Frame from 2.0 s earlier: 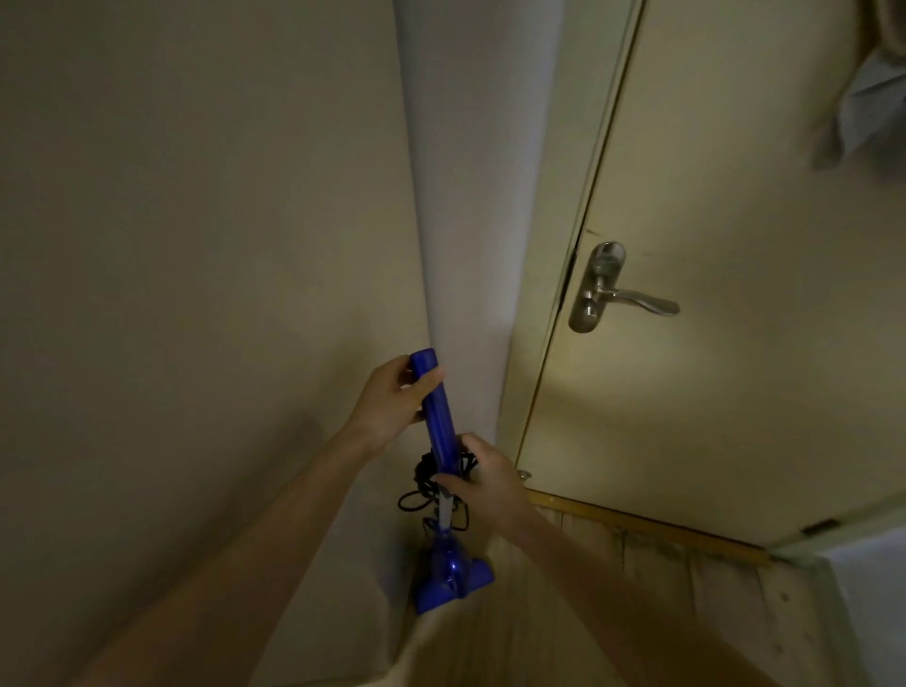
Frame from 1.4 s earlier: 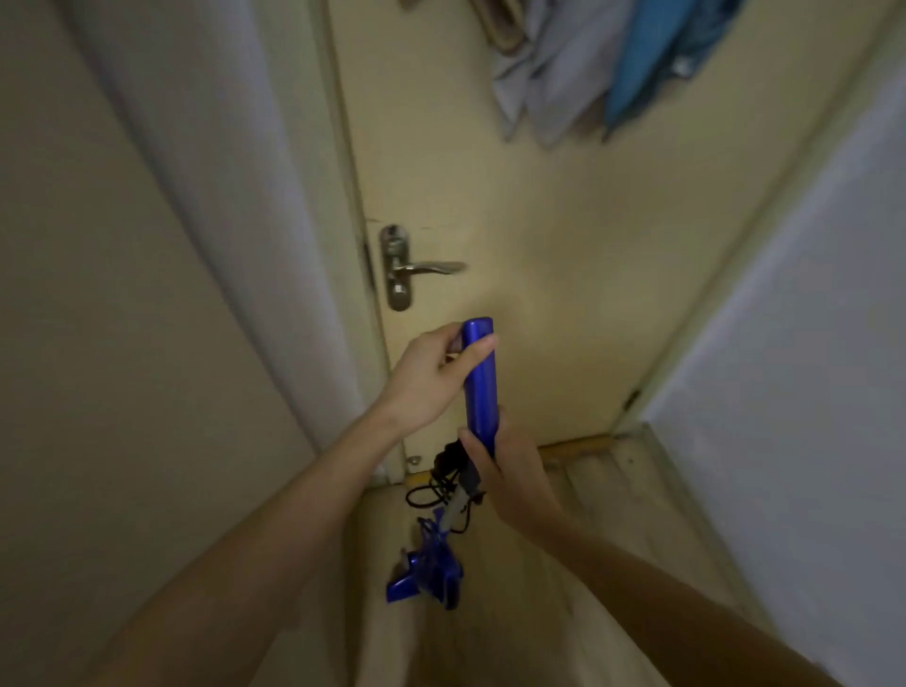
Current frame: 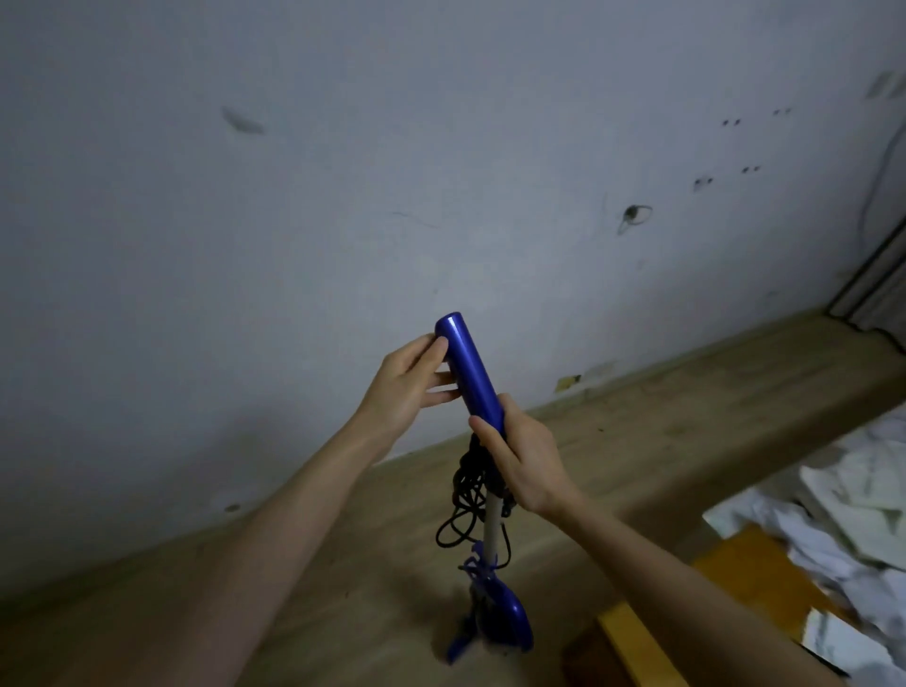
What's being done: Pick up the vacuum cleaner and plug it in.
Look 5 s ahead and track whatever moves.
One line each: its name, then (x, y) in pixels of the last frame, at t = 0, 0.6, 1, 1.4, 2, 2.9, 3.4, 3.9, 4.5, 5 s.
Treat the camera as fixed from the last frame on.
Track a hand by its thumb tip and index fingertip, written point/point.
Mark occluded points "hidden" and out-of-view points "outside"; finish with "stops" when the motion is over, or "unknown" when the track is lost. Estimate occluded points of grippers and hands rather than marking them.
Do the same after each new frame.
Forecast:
blue stick vacuum cleaner: (493, 503) (612, 346) (666, 312) (738, 293) (796, 263) (848, 283) (854, 293) (866, 267) (788, 502) (788, 502)
black power cord with plug: (470, 489) (597, 338) (653, 305) (727, 296) (752, 278) (778, 272) (769, 277) (777, 262) (725, 260) (703, 297)
left hand: (446, 343)/(467, 345) (651, 251)/(654, 258) (707, 230)/(709, 238) (735, 312)/(739, 301) (790, 271)/(790, 274) (798, 251)/(795, 256) (788, 261)/(788, 264) (785, 241)/(788, 245) (730, 272)/(718, 277) (688, 291)/(690, 294)
right hand: (471, 417)/(474, 409) (633, 305)/(637, 300) (688, 277)/(688, 279) (759, 256)/(756, 264) (820, 240)/(818, 242) (878, 256)/(885, 258) (881, 265)/(892, 261) (890, 248)/outside (726, 244)/(722, 254) (705, 290)/(704, 289)

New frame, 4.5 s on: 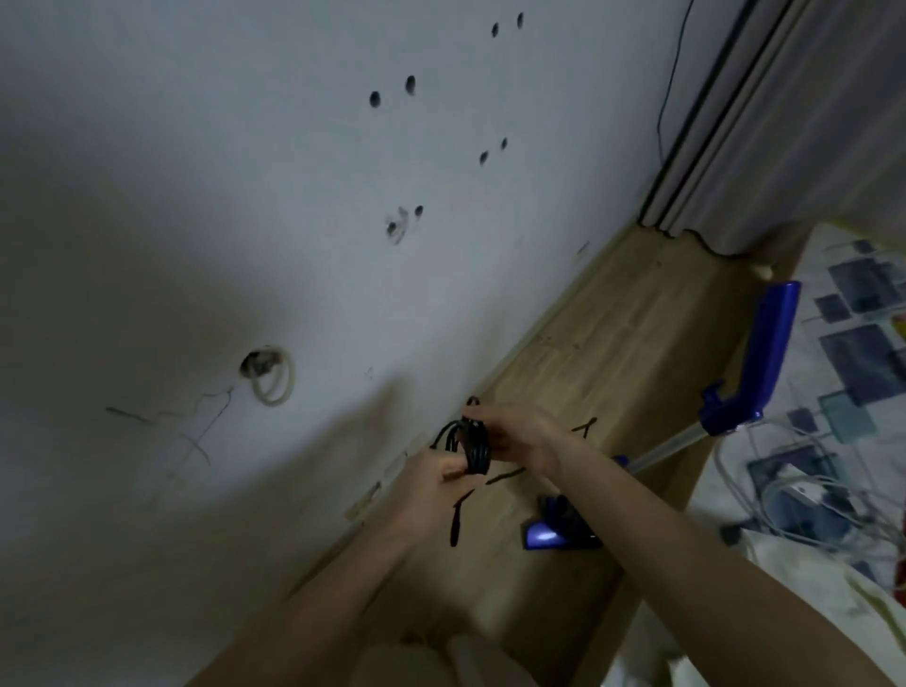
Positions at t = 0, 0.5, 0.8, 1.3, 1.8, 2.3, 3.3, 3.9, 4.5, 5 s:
black power cord with plug: (469, 448) (413, 463) (444, 468) (469, 487) (445, 501) (413, 498) (415, 522) (408, 523) (407, 519) (403, 517)
left hand: (482, 480)/(463, 496) (434, 470)/(437, 482) (417, 476)/(419, 474) (438, 495)/(446, 497) (433, 500)/(443, 506) (420, 503)/(426, 506) (400, 518)/(407, 524) stops
right hand: (459, 410)/(461, 422) (457, 485)/(459, 462) (487, 518)/(484, 492) (496, 528)/(491, 515) (465, 516)/(464, 504) (410, 480)/(409, 484) (402, 474)/(402, 471) stops

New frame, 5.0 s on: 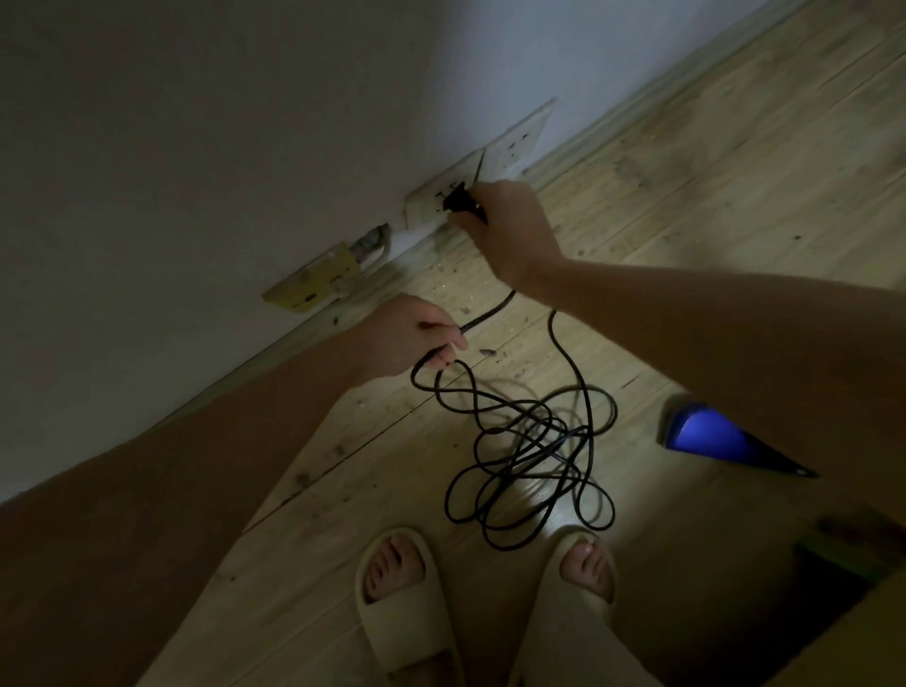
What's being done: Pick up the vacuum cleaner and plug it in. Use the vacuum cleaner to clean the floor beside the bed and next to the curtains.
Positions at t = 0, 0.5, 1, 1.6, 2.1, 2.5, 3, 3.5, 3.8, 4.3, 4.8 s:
blue stick vacuum cleaner: (715, 436) (715, 436) (715, 436) (715, 436) hidden hidden outside outside outside outside hidden
black power cord with plug: (529, 453) (524, 452) (576, 500) hidden (499, 275) stops
left hand: (447, 331)/(459, 347) (420, 345)/(428, 366) (504, 359)/(494, 373) unknown
right hand: (457, 203)/(464, 207) (443, 200)/(453, 201) (623, 422)/(611, 447) unknown

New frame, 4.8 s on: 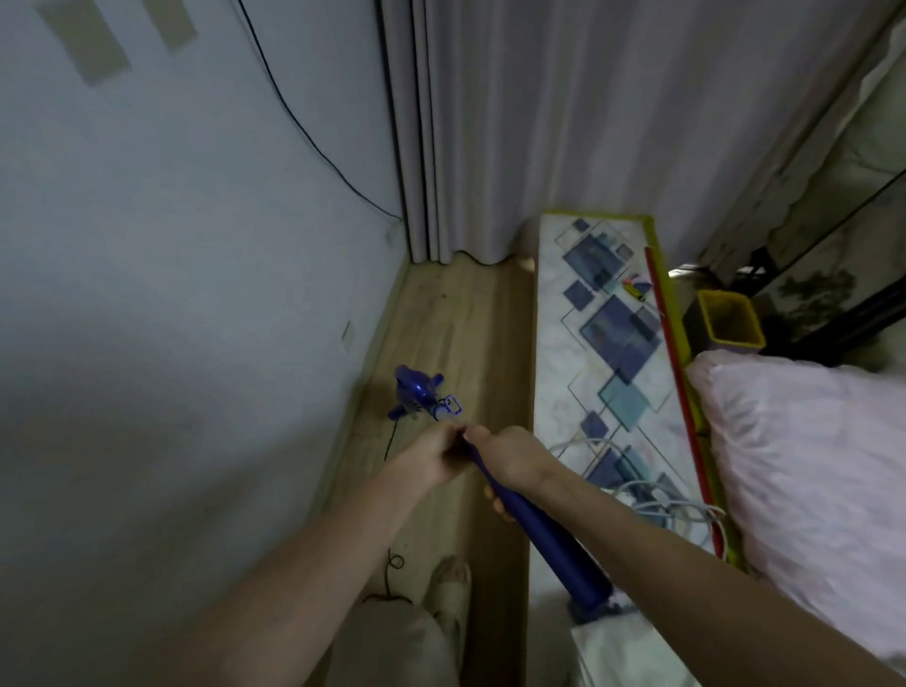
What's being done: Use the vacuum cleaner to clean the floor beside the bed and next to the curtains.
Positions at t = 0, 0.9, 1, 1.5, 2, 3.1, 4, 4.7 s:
blue stick vacuum cleaner: (467, 446) (483, 278) (486, 269) (490, 249) (502, 263) (517, 237) (490, 188) (489, 186)
left hand: (463, 437)/(473, 431) (480, 218)/(485, 206) (487, 209)/(489, 193) (492, 182)/(492, 170) (500, 196)/(502, 191) (550, 162)/(544, 160) (521, 105)/(518, 98) (522, 100)/(523, 99)
right hand: (473, 425)/(478, 471) (488, 183)/(492, 205) (495, 172)/(498, 190) (496, 156)/(495, 177) (500, 174)/(497, 187) (550, 178)/(550, 175) (536, 110)/(535, 111) (541, 98)/(539, 96)

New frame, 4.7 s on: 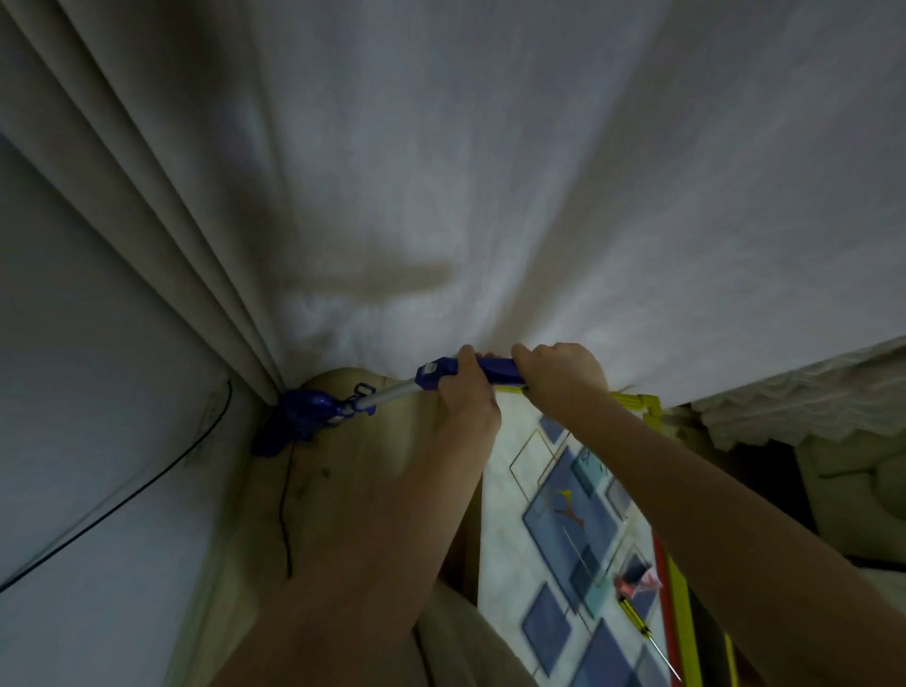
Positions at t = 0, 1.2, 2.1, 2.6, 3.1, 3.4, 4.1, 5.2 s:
blue stick vacuum cleaner: (396, 391) (412, 384) outside (124, 661) outside (151, 673) outside (228, 667)
left hand: (475, 351)/(476, 357) (483, 340)/(477, 338) (230, 669)/(216, 683) (159, 654)/(142, 676) outside (190, 677)/outside outside (285, 672)/outside
right hand: (524, 369)/(518, 352) (524, 358)/(515, 345) outside outside outside outside outside outside

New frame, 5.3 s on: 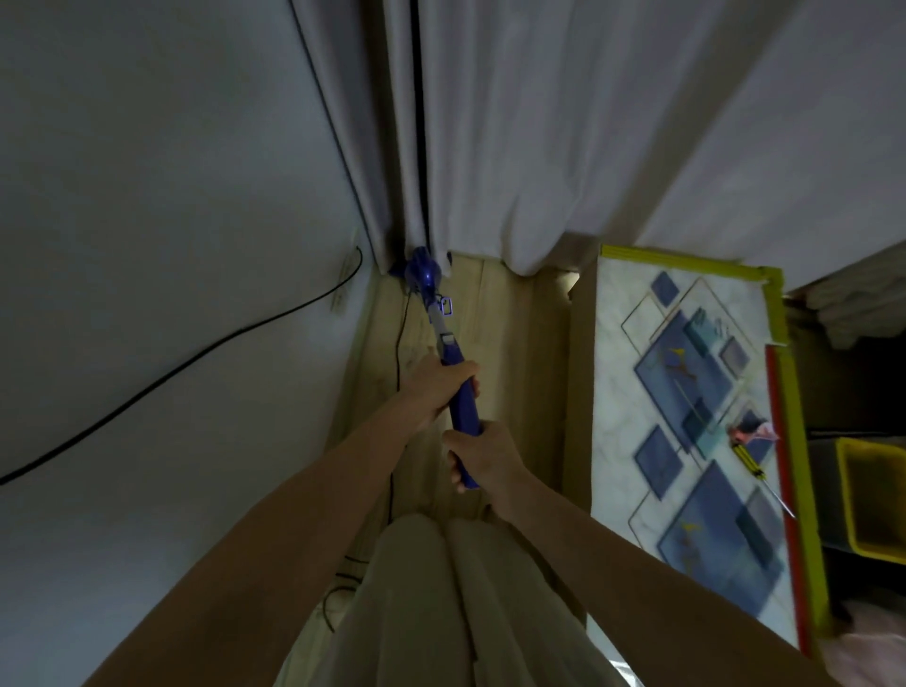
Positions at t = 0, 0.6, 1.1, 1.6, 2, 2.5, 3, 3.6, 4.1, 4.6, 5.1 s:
blue stick vacuum cleaner: (447, 347) (475, 369) (473, 339) (506, 367) (477, 317) (490, 361) (475, 321) (466, 350) (505, 333) (542, 310) (589, 293)
left hand: (479, 369)/(475, 376) (504, 399)/(503, 409) (500, 359)/(499, 367) (541, 388)/(537, 396) (501, 320)/(500, 346) (519, 361)/(509, 393) (497, 327)/(493, 351) (485, 356)/(480, 377) (524, 328)/(518, 346) (559, 317)/(550, 337) (600, 291)/(594, 316)
right hand: (439, 436)/(447, 440) (468, 467)/(481, 465) (472, 398)/(474, 421) (522, 437)/(515, 465) (483, 371)/(481, 395) (498, 424)/(490, 448) (481, 378)/(472, 401) (469, 413)/(457, 432) (509, 385)/(498, 405) (539, 362)/(529, 378) (596, 335)/(586, 356)

